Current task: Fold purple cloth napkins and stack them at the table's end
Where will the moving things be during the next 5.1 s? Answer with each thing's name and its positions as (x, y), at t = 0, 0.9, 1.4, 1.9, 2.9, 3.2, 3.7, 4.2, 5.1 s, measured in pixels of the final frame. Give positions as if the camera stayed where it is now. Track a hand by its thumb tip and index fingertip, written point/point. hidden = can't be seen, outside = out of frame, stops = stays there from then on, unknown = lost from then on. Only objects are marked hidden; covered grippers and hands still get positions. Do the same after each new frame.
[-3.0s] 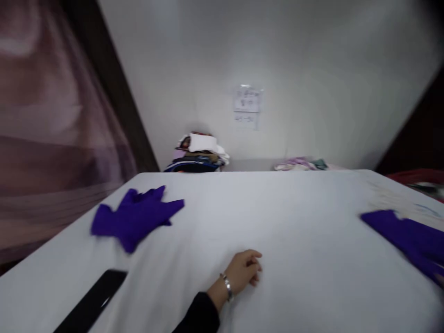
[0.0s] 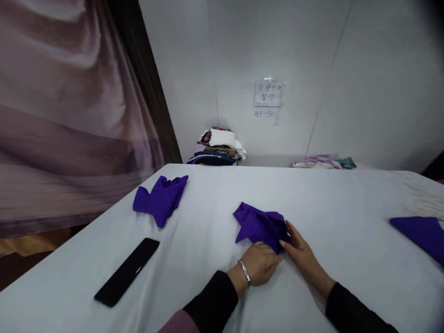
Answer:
purple cloth napkin: (260, 227) (271, 223) (260, 225) (265, 225) (267, 225) (276, 222) (272, 213) (256, 221) (258, 219)
left hand: (278, 265)/(285, 264) (226, 220)/(229, 215) (215, 225)/(213, 233) (236, 228)/(236, 218) (243, 190)/(243, 196) (236, 190)/(235, 194) (249, 160)/(247, 159) (284, 218)/(284, 218) (298, 223)/(296, 227)
right hand: (283, 238)/(287, 219) (299, 221)/(301, 222) (305, 220)/(306, 223) (302, 225)/(297, 219) (312, 220)/(309, 216) (322, 214)/(317, 208) (322, 207)/(318, 205) (308, 219)/(306, 211) (303, 216)/(302, 207)

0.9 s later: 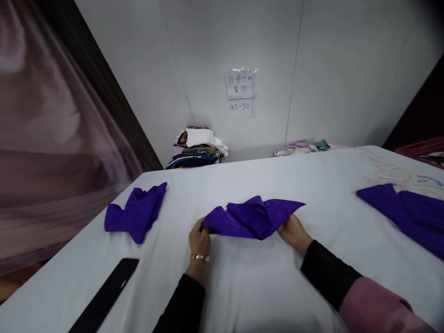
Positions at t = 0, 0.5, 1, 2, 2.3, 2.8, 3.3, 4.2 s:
purple cloth napkin: (253, 217) (242, 222) (246, 221) (245, 222) (250, 219) (248, 209) (238, 218) (240, 216)
left hand: (206, 224)/(210, 217) (195, 232)/(194, 240) (217, 230)/(216, 220) (216, 192)/(218, 197) (202, 196)/(203, 200) (219, 160)/(218, 159) (264, 210)/(264, 210) (278, 212)/(277, 217)
right hand: (278, 210)/(279, 211) (283, 209)/(284, 211) (280, 214)/(276, 209) (287, 208)/(285, 205) (294, 202)/(290, 196) (294, 194)/(291, 193) (287, 206)/(285, 199) (282, 204)/(281, 196)

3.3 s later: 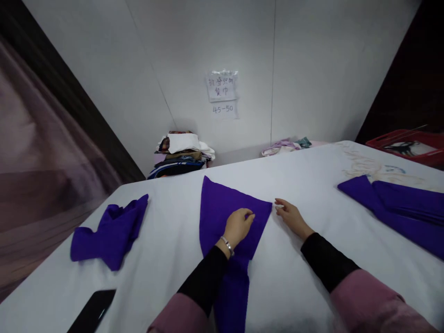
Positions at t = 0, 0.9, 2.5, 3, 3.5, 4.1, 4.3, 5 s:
purple cloth napkin: (228, 227) (230, 224) (243, 236) (243, 236) (257, 249) (259, 242) (257, 241) (257, 237)
left hand: (253, 215)/(254, 215) (267, 215)/(267, 220) (171, 238)/(155, 233) (169, 243)/(172, 237) (182, 272)/(183, 264) (216, 248)/(208, 233) (211, 249)/(203, 233) (212, 248)/(202, 233)
right hand: (276, 208)/(274, 200) (271, 207)/(270, 198) (291, 332)/(263, 294) (288, 308)/(280, 315) (321, 286)/(304, 269) (285, 206)/(285, 196) (291, 194)/(294, 185) (285, 187)/(288, 182)

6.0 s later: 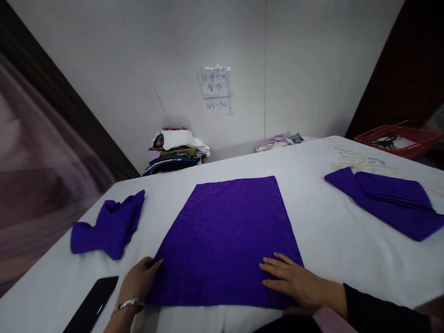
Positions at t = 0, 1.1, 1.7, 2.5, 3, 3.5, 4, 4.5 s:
purple cloth napkin: (230, 239) (252, 221) (248, 219) (242, 212) (249, 221) (244, 223) stops
left hand: (163, 257)/(158, 265) (245, 171)/(244, 170) (200, 192)/(193, 192) (184, 242)/(176, 231) (185, 232)/(181, 227) (182, 234)/(180, 232) (178, 234)/(177, 238) (181, 234)/(178, 240)
right hand: (288, 319)/(260, 284) (295, 265)/(281, 255) (284, 252)/(277, 226) (294, 205)/(288, 208) (261, 192)/(258, 191) (248, 187)/(248, 187) (245, 183)/(245, 185) (245, 183)/(245, 184)

